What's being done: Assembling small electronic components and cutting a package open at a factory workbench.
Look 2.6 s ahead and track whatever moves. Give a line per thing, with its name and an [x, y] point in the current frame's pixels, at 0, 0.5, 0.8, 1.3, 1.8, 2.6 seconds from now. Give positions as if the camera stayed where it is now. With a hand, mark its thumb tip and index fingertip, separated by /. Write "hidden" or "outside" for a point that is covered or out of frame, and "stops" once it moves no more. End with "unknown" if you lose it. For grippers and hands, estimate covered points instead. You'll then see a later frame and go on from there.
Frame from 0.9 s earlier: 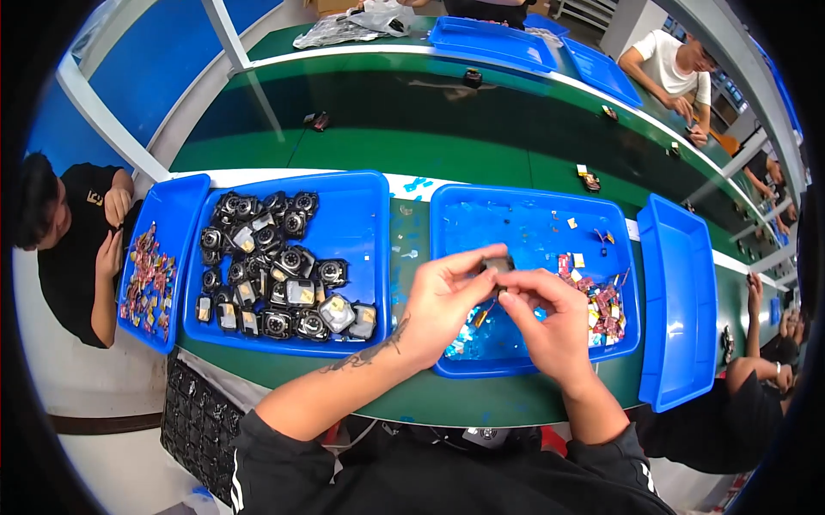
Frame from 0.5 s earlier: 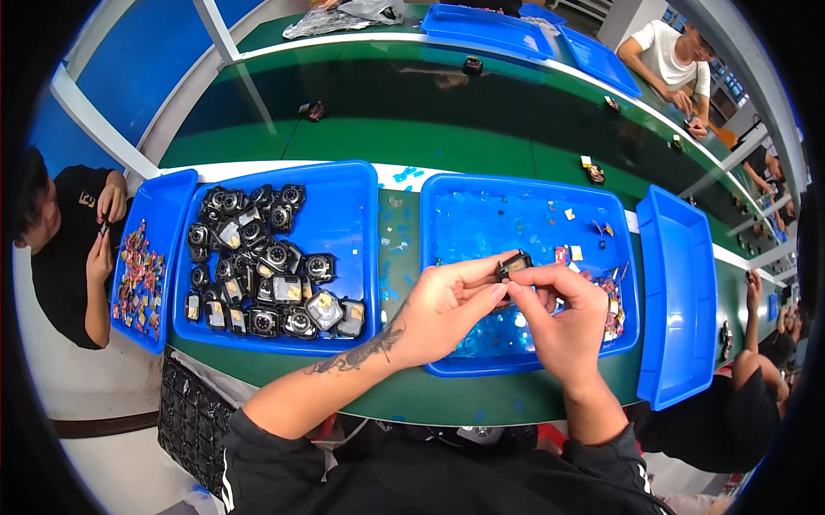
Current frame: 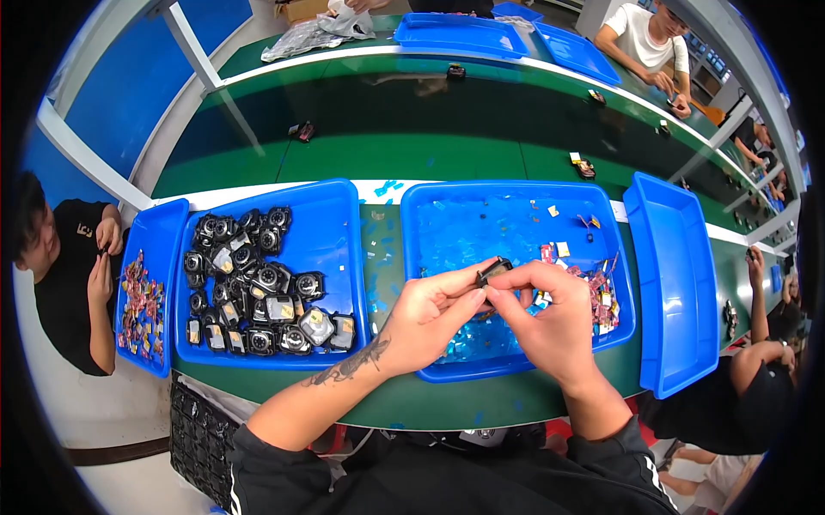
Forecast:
black camera housing with attached circuit board: [492, 273] [485, 265] [489, 265] [476, 275] [487, 273] [473, 261]
left hand: [481, 295]/[496, 260] [467, 276]/[475, 238] [478, 271]/[492, 234] [478, 294]/[484, 270] [485, 288]/[494, 276] [480, 287]/[479, 236]
right hand: [492, 292]/[499, 286] [495, 281]/[519, 268] [510, 289]/[516, 274] [505, 292]/[504, 276] [512, 283]/[517, 275] [491, 273]/[516, 245]

